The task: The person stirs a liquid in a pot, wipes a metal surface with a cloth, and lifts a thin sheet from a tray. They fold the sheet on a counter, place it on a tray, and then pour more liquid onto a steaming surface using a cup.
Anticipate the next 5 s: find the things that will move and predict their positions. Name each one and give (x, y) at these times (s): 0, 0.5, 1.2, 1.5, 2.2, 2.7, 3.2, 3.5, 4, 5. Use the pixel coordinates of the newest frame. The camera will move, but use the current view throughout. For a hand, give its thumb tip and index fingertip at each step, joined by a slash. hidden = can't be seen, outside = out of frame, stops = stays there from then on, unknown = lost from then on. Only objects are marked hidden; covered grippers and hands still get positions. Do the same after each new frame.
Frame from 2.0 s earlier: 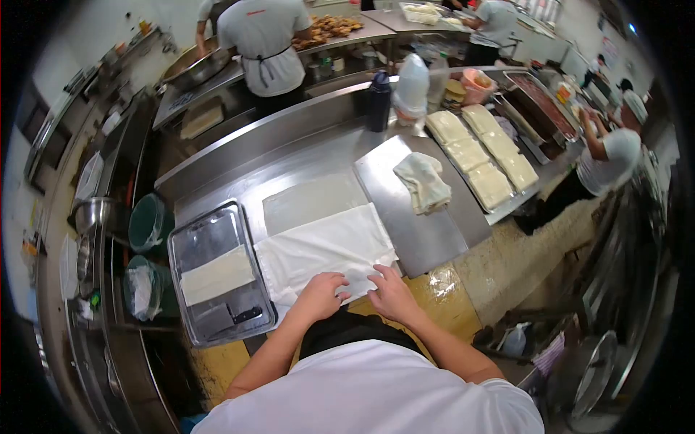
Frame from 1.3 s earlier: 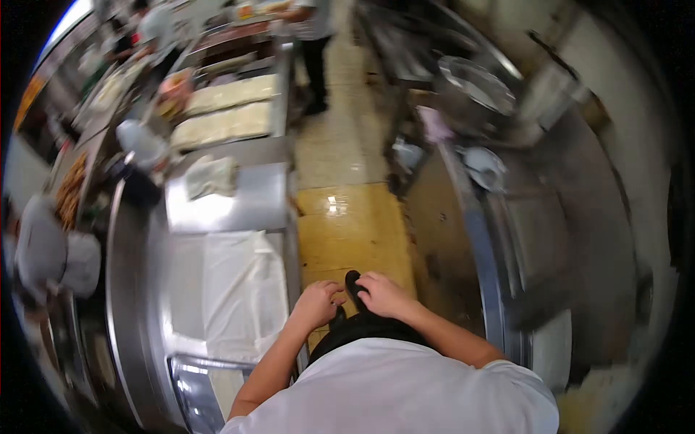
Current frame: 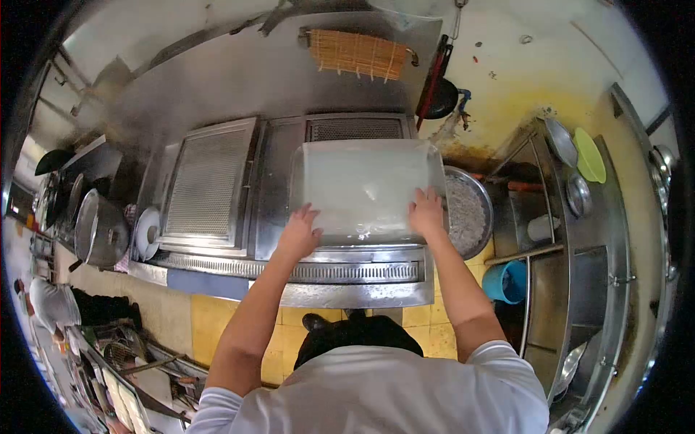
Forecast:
wet white steaming cloth: (367, 190) (369, 196) (368, 200) (368, 202) (367, 175) (250, 147) (85, 233) (73, 248) (71, 246) (190, 228)
left hand: (319, 226)/(316, 211) (316, 235)/(315, 232) (328, 180)/(324, 174) (315, 183)/(317, 178) (264, 129)/(267, 132) (107, 117)/(123, 118) (35, 202)/(41, 197) (39, 210)/(44, 205) (42, 217)/(46, 211) (157, 200)/(157, 202)
right hand: (412, 201)/(416, 191) (420, 215)/(424, 213) (410, 165)/(410, 164) (424, 175)/(425, 172) (476, 127)/(471, 121) (487, 11)/(483, 21) (69, 112)/(82, 96) (51, 204)/(59, 197) (65, 212)/(72, 207) (238, 196)/(242, 195)

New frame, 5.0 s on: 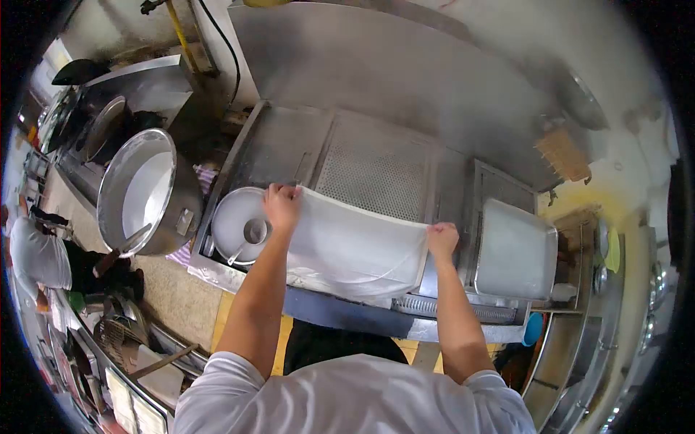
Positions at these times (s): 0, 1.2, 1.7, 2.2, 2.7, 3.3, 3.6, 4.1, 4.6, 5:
wet white steaming cloth: (353, 247) (363, 212) (358, 207) (364, 209) (363, 204) (365, 206) stops
left hand: (297, 191)/(293, 192) (319, 122)/(315, 116) (316, 137)/(322, 122) (315, 138)/(323, 124) (306, 187)/(313, 171) (317, 240)/(319, 229) (358, 240)/(361, 229) (345, 263)/(348, 254) (303, 270)/(307, 261) (284, 280)/(287, 271)
right hand: (429, 228)/(434, 229) (426, 171)/(431, 161) (359, 151)/(368, 142) (316, 150)/(315, 150) (309, 230)/(308, 225) (410, 261)/(410, 263) (431, 179)/(440, 172) (426, 181)/(440, 159) (394, 252)/(411, 233) (303, 239)/(300, 242)

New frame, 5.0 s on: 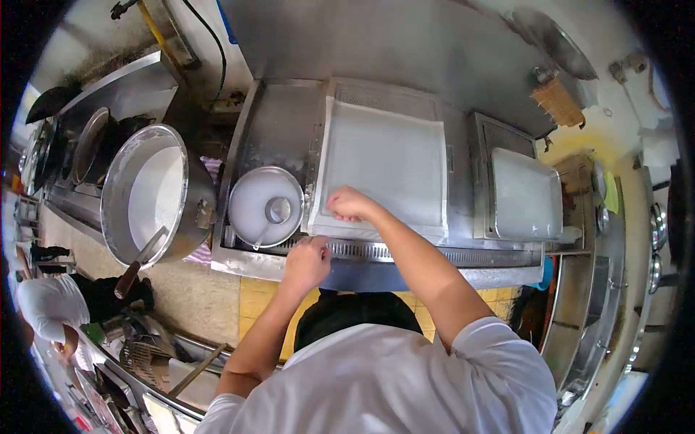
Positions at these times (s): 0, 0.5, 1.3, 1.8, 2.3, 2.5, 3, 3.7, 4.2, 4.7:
long wooden-handled ladle: (142, 258) (142, 258) (142, 258) (136, 268) (164, 196) (168, 209) (171, 230) (183, 196) (176, 215) (178, 202)
left hand: (324, 251)/(325, 242) (379, 257)/(378, 248) (304, 285)/(303, 273) (119, 303)/(109, 296) (139, 274)/(137, 266) (140, 271)/(138, 266) (141, 270)/(137, 265) (141, 270)/(139, 266) (143, 268)/(138, 263) (144, 265)/(139, 260)
right hand: (331, 208)/(328, 212) (440, 224)/(437, 216) (322, 274)/(319, 270) (123, 306)/(108, 305) (138, 238)/(145, 233) (138, 260)/(145, 256) (153, 270)/(159, 265) (148, 229)/(152, 222) (158, 248)/(172, 258) (196, 253)/(201, 252)

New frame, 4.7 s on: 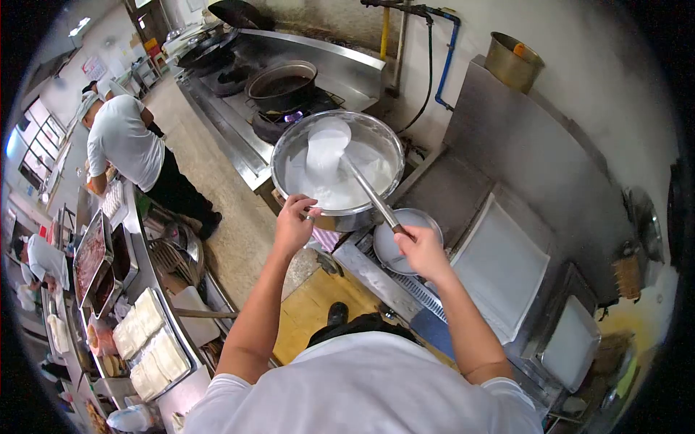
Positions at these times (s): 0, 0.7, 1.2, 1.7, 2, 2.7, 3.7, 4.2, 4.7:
long wooden-handled ladle: (369, 190) (398, 198) (352, 135) (318, 126) (294, 122) (270, 157) (271, 182) (284, 192) (284, 192)
small metal cup with handle: (416, 251) (416, 251) (416, 250) (439, 172) (374, 123) (348, 147) (380, 154) (485, 229) (516, 275)
left hand: (320, 209)/(315, 201) (420, 206)/(422, 202) (358, 126)/(355, 119) (315, 110)/(309, 104) (287, 107)/(281, 101) (268, 149)/(264, 142) (290, 176)/(271, 163) (403, 257)/(397, 248) (444, 288)/(442, 278)
right hand: (397, 236)/(395, 238) (444, 234)/(430, 231) (397, 251)/(395, 251) (418, 186)/(412, 187) (380, 144)/(380, 147) (356, 160)/(357, 160) (396, 174)/(391, 177) (496, 257)/(492, 262) (514, 289)/(510, 293)

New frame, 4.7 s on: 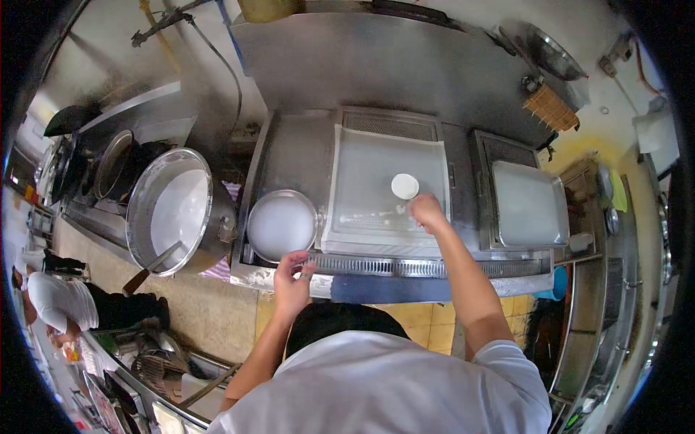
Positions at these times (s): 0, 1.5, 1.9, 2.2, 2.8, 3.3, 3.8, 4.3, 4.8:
small metal cup with handle: (405, 188) (418, 168) (423, 143) (436, 155) (451, 171) (462, 178) (431, 189) (325, 211) (283, 219)
left hand: (312, 263)/(306, 254) (306, 241)/(302, 233) (373, 230)/(360, 214) (386, 199)/(364, 181) (417, 170)/(399, 149) (434, 204)/(416, 177) (376, 215)/(363, 199) (279, 242)/(276, 238) (269, 263)/(269, 254)
right hand: (411, 204)/(409, 210) (423, 190)/(425, 185) (432, 178)/(431, 159) (439, 197)/(437, 177) (453, 213)/(450, 191) (463, 218)/(461, 199) (441, 225)/(440, 204) (343, 242)/(334, 234) (292, 241)/(289, 240)

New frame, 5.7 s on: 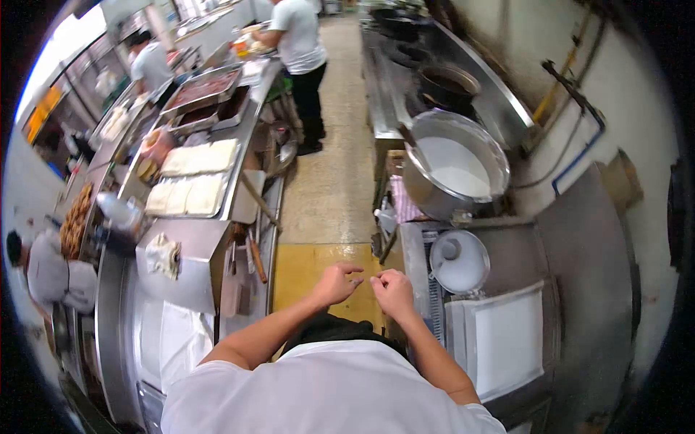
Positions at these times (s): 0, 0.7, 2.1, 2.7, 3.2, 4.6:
stainless steel steamer lid: (179, 264) (179, 264) (313, 293) (507, 389) (530, 355) (528, 331)
crumpled off-white rag: (163, 255) (163, 255) (283, 294) (525, 392) (556, 353) (548, 328)
left hand: (361, 280)/(359, 269) (177, 277)/(174, 271) (258, 339)/(261, 325) (434, 377)/(444, 367) (472, 307)/(478, 301) (492, 306)/(497, 303)
right hand: (373, 281)/(379, 285) (179, 268)/(181, 260) (302, 315)/(304, 308) (522, 399)/(526, 404) (556, 359)/(561, 366) (545, 329)/(550, 338)

